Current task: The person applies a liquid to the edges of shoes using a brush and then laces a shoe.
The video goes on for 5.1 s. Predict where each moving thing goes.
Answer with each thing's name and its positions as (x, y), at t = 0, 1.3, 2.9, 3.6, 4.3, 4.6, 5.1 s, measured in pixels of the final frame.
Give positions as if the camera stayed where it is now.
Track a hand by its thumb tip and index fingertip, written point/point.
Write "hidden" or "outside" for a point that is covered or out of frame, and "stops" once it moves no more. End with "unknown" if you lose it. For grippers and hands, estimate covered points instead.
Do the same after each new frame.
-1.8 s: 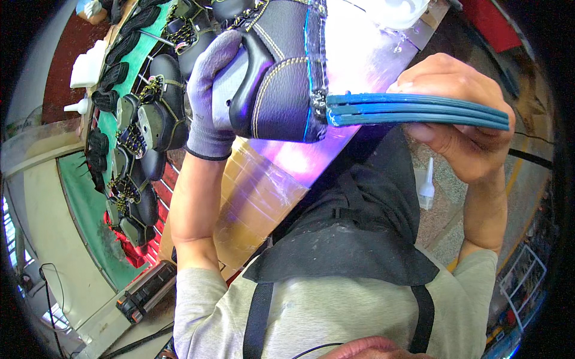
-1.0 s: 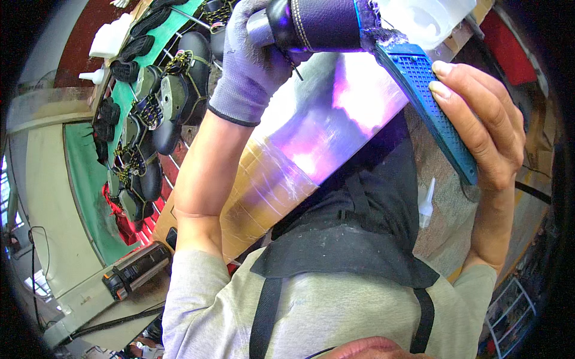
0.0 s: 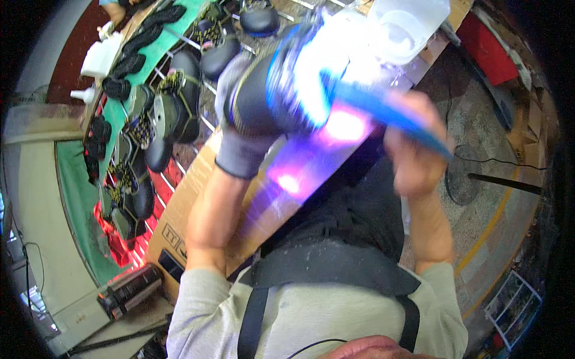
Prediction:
blue brush: (386, 112) (366, 83) (386, 71) (376, 94) (365, 82) (382, 79) (435, 43)
black leather shoe with yellow stitching: (283, 81) outside (273, 9) stops
black leather shoe with yellow stitching: hidden (203, 75) (203, 75) (203, 75) (161, 95) (141, 104) (238, 51)
left hand: (255, 88)/(263, 60) outside (300, 116)/(301, 103) (191, 50)/(167, 48) (171, 80)/(142, 64) (70, 131)/(95, 85) (252, 89)/(216, 43)
right hand: (388, 127)/(393, 105) (376, 81)/(369, 95) (408, 70)/(387, 74) (376, 99)/(372, 95) (367, 87)/(366, 88) (390, 83)/(382, 83) (432, 44)/(432, 45)

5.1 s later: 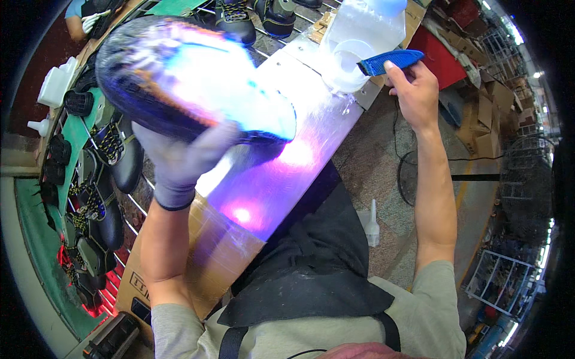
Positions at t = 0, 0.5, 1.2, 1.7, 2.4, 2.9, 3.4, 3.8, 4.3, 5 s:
blue brush: (389, 62) (372, 55) (356, 111) (339, 119) (333, 150) (324, 168) (324, 157) (323, 176) (310, 207) (316, 172)
black leather shoe with yellow stitching: (193, 81) (237, 179) (231, 172) (235, 184) (235, 185) (235, 187) (231, 180) (230, 174) (232, 178) (224, 173)
left hand: (220, 124)/(181, 74) (276, 204)/(258, 128) (208, 184)/(199, 142) (209, 207)/(197, 155) (205, 207)/(192, 160) (203, 209)/(192, 158) (202, 196)/(193, 154) (205, 194)/(193, 152) (205, 199)/(194, 156) (223, 212)/(196, 173)
right hand: (387, 63)/(387, 64) (374, 57)/(373, 61) (370, 110)/(356, 108) (347, 122)/(348, 113) (329, 162)/(333, 147) (317, 174)/(323, 160) (324, 169)/(322, 161) (316, 188)/(322, 174) (307, 209)/(309, 196) (321, 179)/(310, 171)

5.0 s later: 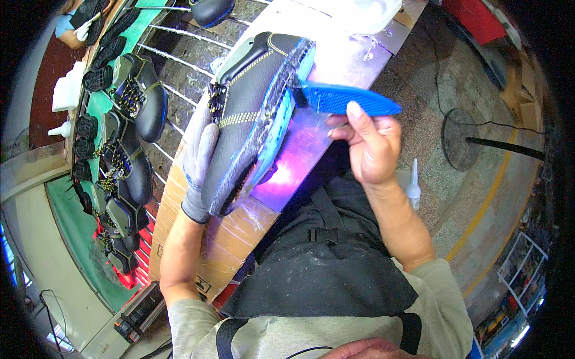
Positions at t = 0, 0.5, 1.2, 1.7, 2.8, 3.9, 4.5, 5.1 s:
blue brush: (347, 100) (328, 118) (346, 115) (334, 158) (279, 242) (387, 13) (352, 137) (338, 162)
black leather shoe with yellow stitching: (254, 117) (259, 102) (264, 111) (260, 113) (253, 128) (207, 160) (227, 165) (221, 175)
left hand: (247, 151)/(211, 110) (246, 137)/(228, 100) (231, 123)/(221, 82) (231, 128)/(220, 87) (231, 147)/(223, 121) (220, 163)/(176, 129) (236, 178)/(206, 132) (225, 184)/(209, 143)
right hand: (353, 107)/(340, 99) (331, 133)/(322, 116) (343, 132)/(345, 115) (327, 172)/(329, 151) (285, 244)/(278, 229) (387, 16)/(382, 17) (374, 141)/(355, 120) (353, 183)/(344, 126)

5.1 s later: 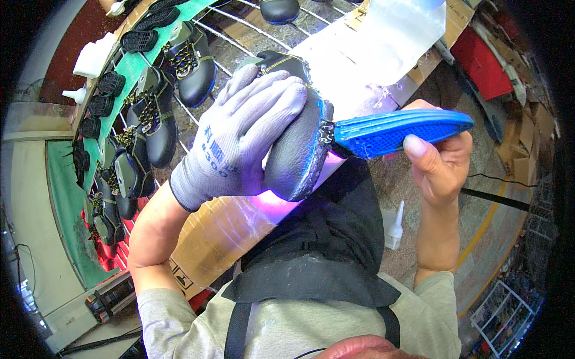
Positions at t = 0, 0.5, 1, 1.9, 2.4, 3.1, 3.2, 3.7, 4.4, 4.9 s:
blue brush: (397, 131) (398, 166) (413, 159) (385, 170) (419, 95) (392, 65) (398, 63) (406, 92) (398, 107) (370, 171)
black leather shoe with yellow stitching: (295, 130) (296, 120) (300, 108) (313, 71) (256, 38) (234, 107) (248, 121) (273, 145) (277, 160) (272, 163)
left hand: (286, 144)/(303, 96) (296, 147)/(304, 70) (289, 140)/(304, 51) (285, 119)/(315, 26) (259, 94)/(251, 28) (185, 123)/(203, 95) (212, 123)/(235, 99) (227, 146)/(256, 111) (223, 171)/(255, 127) (220, 171)/(252, 128)
right hand: (408, 144)/(402, 109) (396, 198)/(412, 163) (404, 180)/(422, 143) (385, 172)/(399, 149) (419, 107)/(419, 96) (391, 69)/(396, 68) (396, 66)/(398, 69) (419, 97)/(410, 94) (399, 118)/(400, 108) (360, 184)/(369, 167)

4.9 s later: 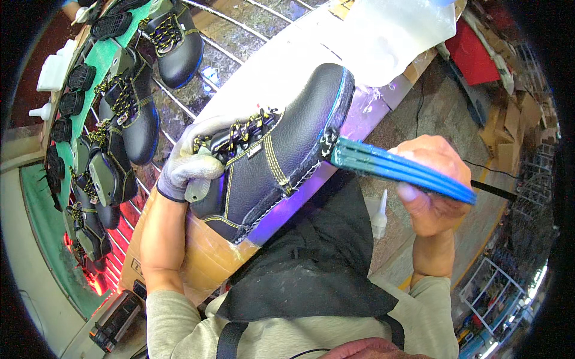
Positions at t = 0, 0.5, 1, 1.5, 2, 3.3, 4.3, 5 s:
blue brush: (400, 169) (372, 178) (363, 202) (322, 238) (327, 226) (322, 174) (334, 250) (336, 293)
black leather shoe with yellow stitching: (274, 157) (262, 160) (262, 167) (255, 169) (248, 173) (227, 159) (222, 183) (207, 165)
left hand: (215, 173)/(245, 117) (212, 160)/(240, 111) (215, 167)/(239, 119) (215, 163)/(237, 118) (216, 162)/(239, 121) (189, 142)/(228, 117) (168, 165)/(193, 123) (155, 160)/(144, 117)
right hand: (387, 182)/(400, 165) (374, 194)/(384, 166) (350, 205)/(367, 191) (326, 228)/(327, 228) (317, 228)/(326, 218) (329, 191)/(335, 174) (327, 260)/(332, 247) (335, 296)/(331, 280)

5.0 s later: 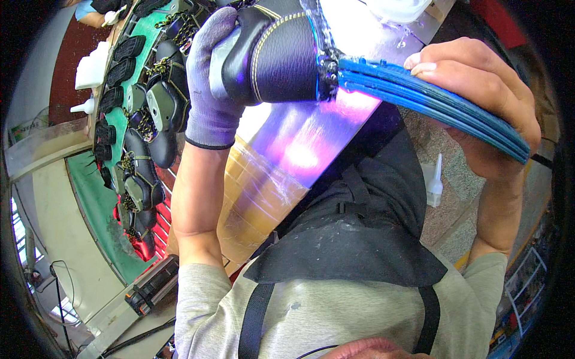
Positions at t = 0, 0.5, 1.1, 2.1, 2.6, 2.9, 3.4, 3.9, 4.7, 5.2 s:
blue brush: (431, 101) (423, 98) (455, 78) (396, 87) (388, 91) (413, 72) (367, 32) (370, 23) (434, 43) (404, 26)
black leather shoe with yellow stitching: (277, 54) (283, 23) (288, 12) (271, 5) (258, 15) (265, 64) (270, 99) (273, 112) (283, 117) (278, 116)
left hand: (228, 45)/(218, 18) (248, 17)/outside (278, 44)/outside outside (181, 7)/outside (238, 82)/(218, 57) (234, 113)/(248, 99) (229, 118)/(244, 107) (238, 121)/(255, 86) (232, 124)/(248, 89)
right hand: (431, 118)/(420, 68) (435, 100)/(433, 70) (461, 82)/(460, 48) (411, 93)/(403, 76) (407, 92)/(392, 76) (415, 105)/(417, 72) (364, 44)/(365, 35) (368, 33)/(359, 28) (459, 56)/(440, 52) (429, 35)/(413, 44)

